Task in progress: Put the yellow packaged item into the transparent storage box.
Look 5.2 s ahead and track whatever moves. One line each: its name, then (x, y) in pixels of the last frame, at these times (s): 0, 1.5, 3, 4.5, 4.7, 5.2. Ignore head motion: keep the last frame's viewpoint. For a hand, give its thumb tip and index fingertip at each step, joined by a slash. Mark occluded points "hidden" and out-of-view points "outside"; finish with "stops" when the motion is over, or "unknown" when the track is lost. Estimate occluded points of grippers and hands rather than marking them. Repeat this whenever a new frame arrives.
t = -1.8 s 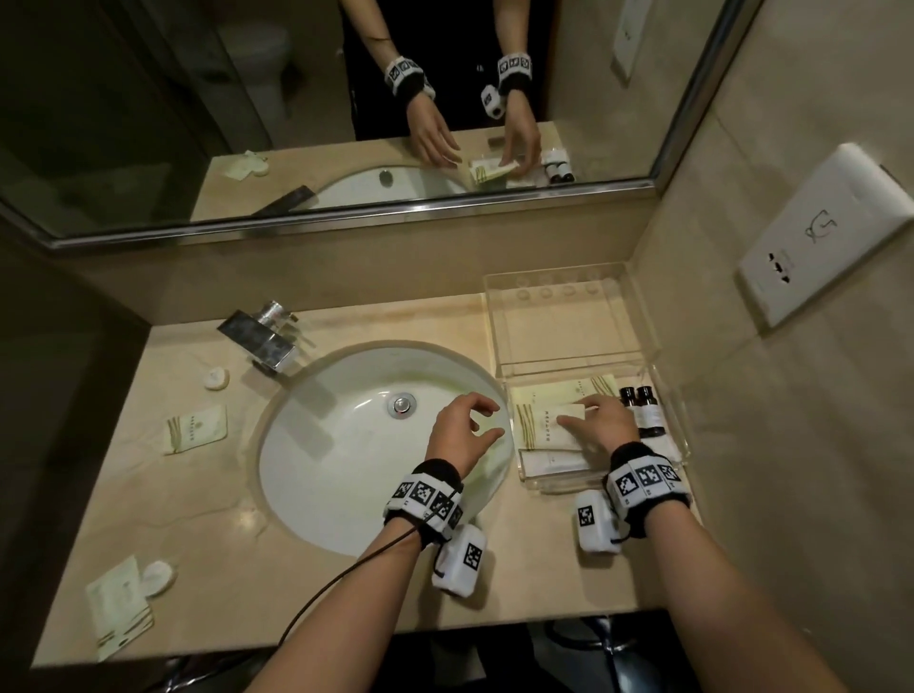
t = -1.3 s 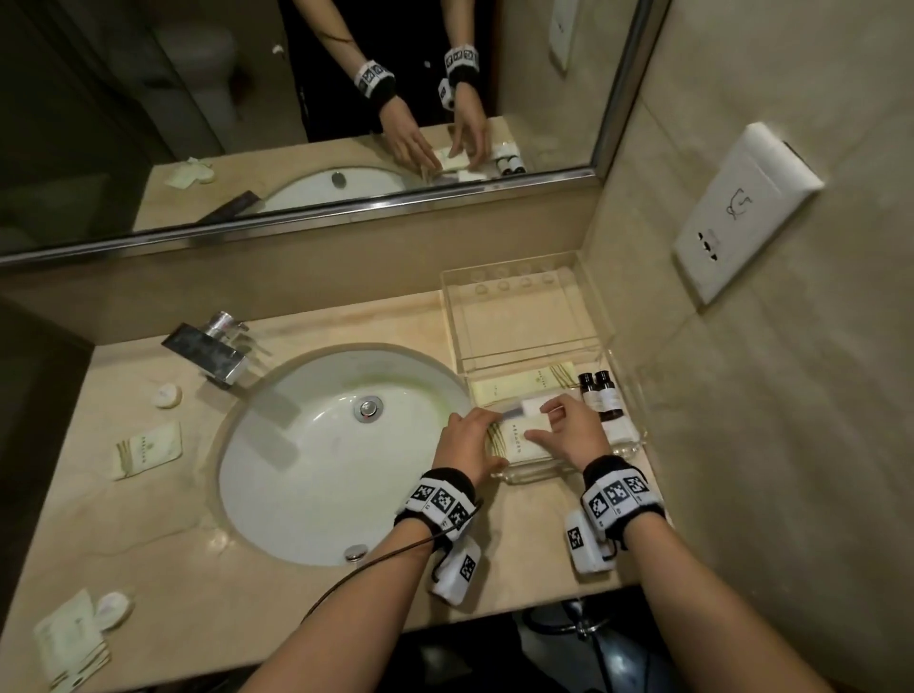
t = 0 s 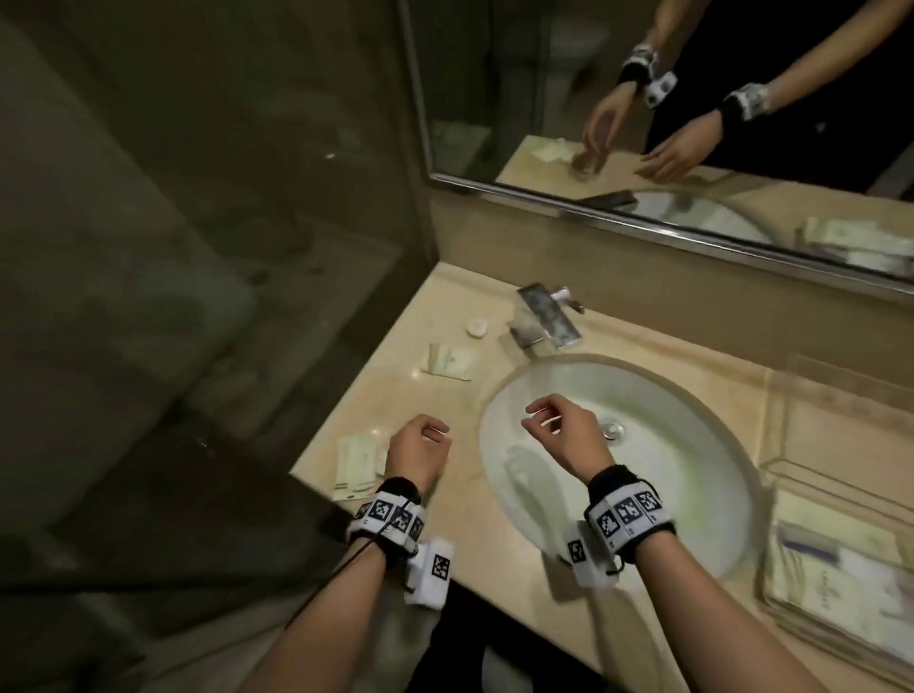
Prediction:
yellow striped packet: (450, 361) (501, 344) (821, 525) hidden hidden hidden
small stack of yellow packets: (356, 467) (438, 402) (738, 476) (819, 525) (822, 524) (828, 524)
left hand: (441, 442)/(448, 435) (434, 356)/(464, 384) (734, 478)/(723, 461) (806, 546)/(816, 515) (799, 526)/(805, 501) (576, 437)/(576, 424)
right hand: (527, 422)/(529, 416) (511, 342)/(515, 334) (852, 534)/(878, 539) (856, 535)/(888, 543) (883, 527)/(907, 534) (654, 414)/(655, 411)

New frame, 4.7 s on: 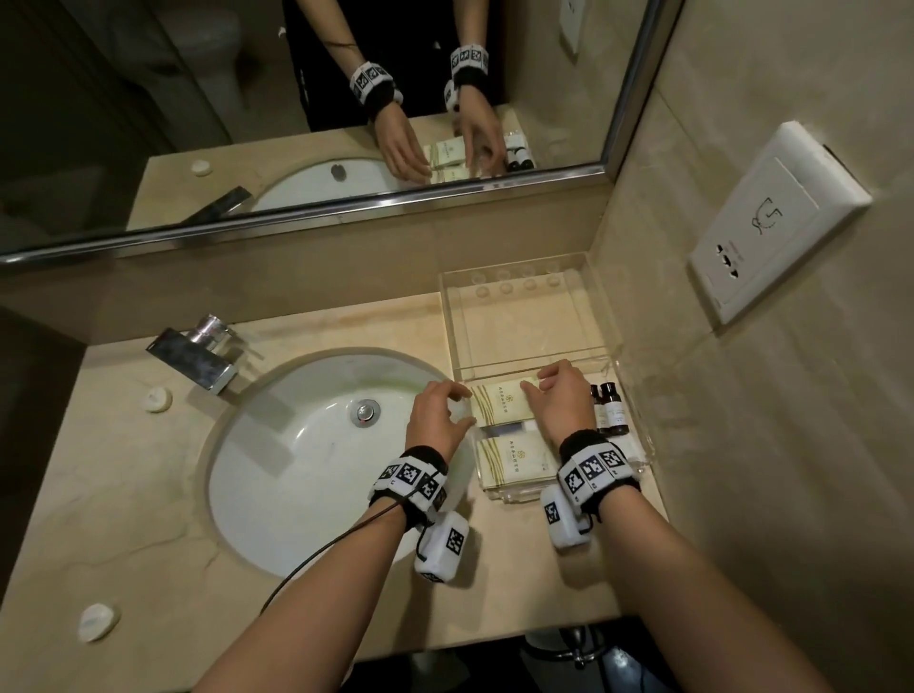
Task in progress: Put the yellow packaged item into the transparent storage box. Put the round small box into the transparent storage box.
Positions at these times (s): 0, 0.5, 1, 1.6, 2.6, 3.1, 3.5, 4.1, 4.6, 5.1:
small round white box: (96, 622) (96, 622) (80, 609) (70, 546) (275, 433) (493, 391) (522, 386) (548, 375) stops
small round white box: (157, 399) (157, 399) (157, 399) (149, 402) (325, 405) (575, 383) (562, 387) (567, 384) (571, 381) (571, 377)
left hand: (474, 420)/(469, 397) (257, 466)/(247, 456) (106, 607)/(70, 586) (79, 549)/(55, 537) (283, 447)/(274, 422) (505, 412)/(502, 381) (534, 404)/(528, 376) (558, 394)/(556, 364) (535, 395)/(559, 374) (536, 399)/(557, 376)
right hand: (524, 383)/(540, 378) (305, 406)/(308, 400) (132, 466)/(139, 449) (137, 434)/(127, 386) (306, 424)/(305, 398) (563, 395)/(575, 373) (551, 398)/(568, 381) (560, 365)/(568, 364) (576, 376)/(585, 370) (567, 391)/(577, 373)

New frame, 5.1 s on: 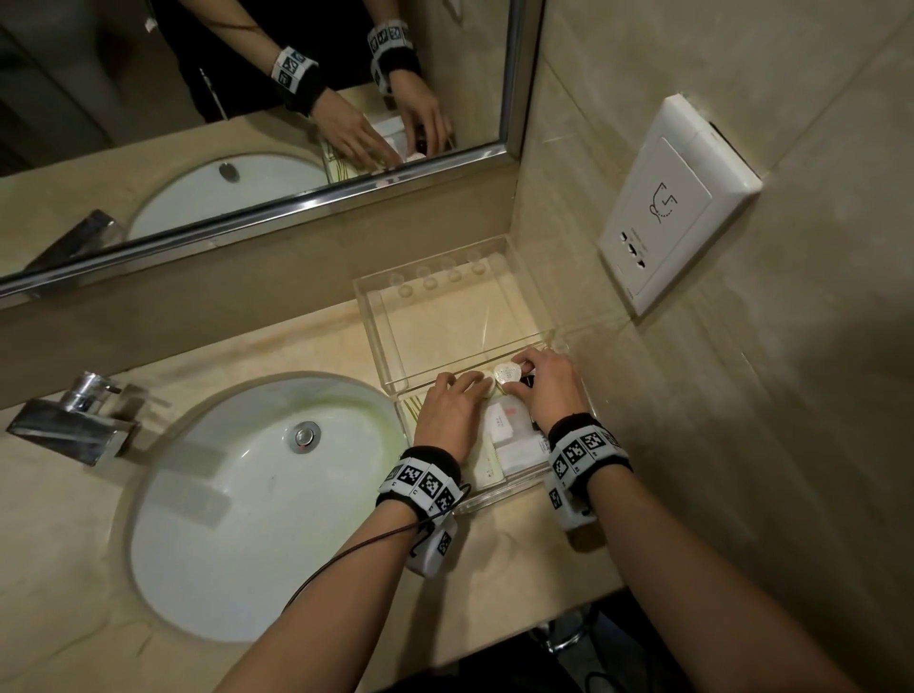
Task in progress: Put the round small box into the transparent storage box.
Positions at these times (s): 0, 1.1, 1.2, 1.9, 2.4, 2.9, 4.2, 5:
small stack of yellow packets: (413, 406) (413, 406) (413, 406) (413, 406) (440, 420) (446, 414) (439, 410) (439, 410)
left hand: (472, 406)/(491, 377) (463, 410)/(482, 377) (464, 410)/(482, 379) (462, 471)/(451, 439) (438, 438)/(436, 415) (443, 437)/(437, 409) (548, 421)/(529, 378) (501, 455)/(492, 424)
right hand: (504, 389)/(512, 368) (502, 391)/(501, 359) (504, 392)/(502, 362) (479, 436)/(488, 423) (472, 413)/(477, 411) (460, 415)/(476, 406) (555, 422)/(556, 389) (521, 458)/(514, 442)

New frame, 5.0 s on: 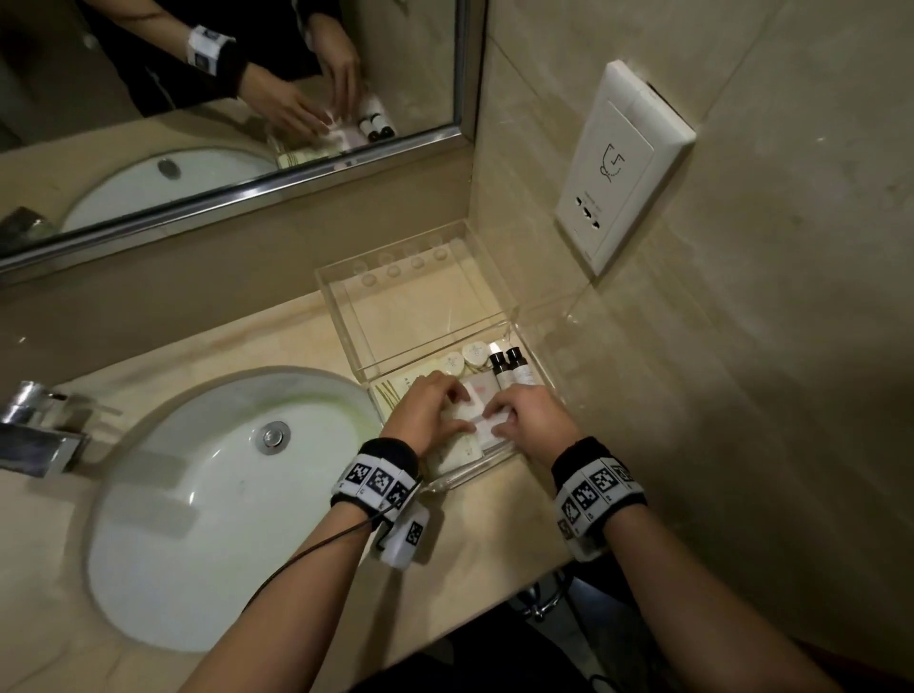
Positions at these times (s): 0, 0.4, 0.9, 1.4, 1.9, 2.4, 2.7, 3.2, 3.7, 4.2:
yellow striped packet: (456, 451) (456, 451) (450, 457) (458, 465) (460, 482) (456, 499) stops
left hand: (476, 428)/(465, 399) (453, 465)/(444, 423) (457, 471)/(439, 419) (453, 465)/(438, 419) (455, 464)/(442, 419) (447, 435)/(433, 405) (438, 428)/(426, 389) (459, 459)/(448, 425) (433, 419)/(421, 387) (463, 396)/(456, 360)
right hand: (496, 430)/(488, 416) (502, 435)/(490, 422) (460, 436)/(470, 428) (471, 436)/(473, 429) (476, 433)/(475, 432) (467, 412)/(459, 388) (474, 418)/(466, 388) (492, 435)/(487, 424) (472, 415)/(470, 392) (474, 383)/(477, 348)

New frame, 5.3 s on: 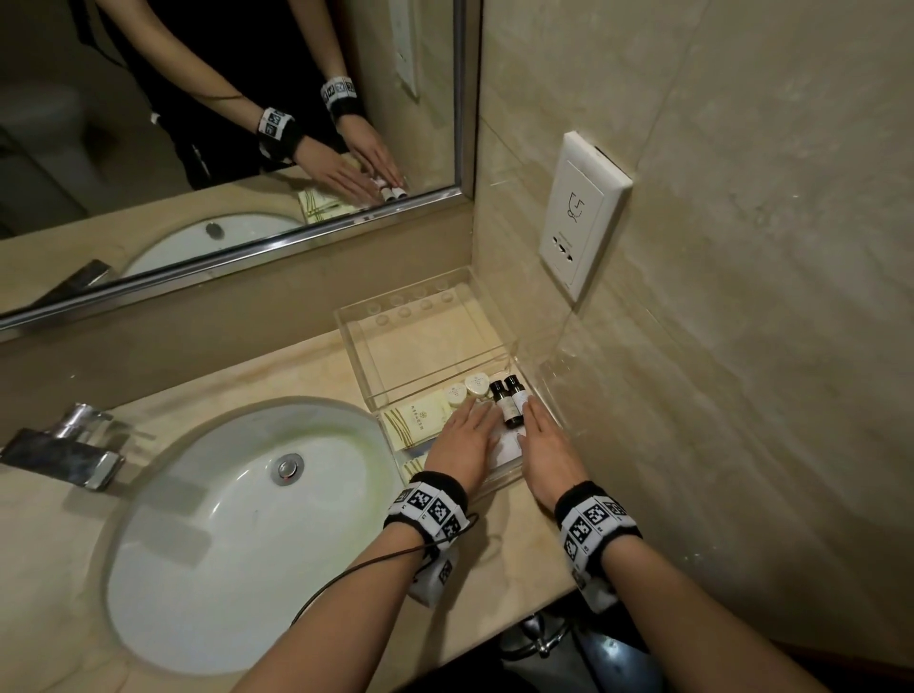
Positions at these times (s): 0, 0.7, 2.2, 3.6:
transparent storage box drawer: (470, 433) (471, 434) (447, 380) (424, 339)
left hand: (499, 432)/(499, 400) (405, 497)/(404, 487) (416, 425)/(398, 445) (402, 414)/(397, 404)
right hand: (522, 432)/(526, 397) (518, 459)/(519, 466) (481, 401)/(486, 409) (469, 372)/(471, 375)

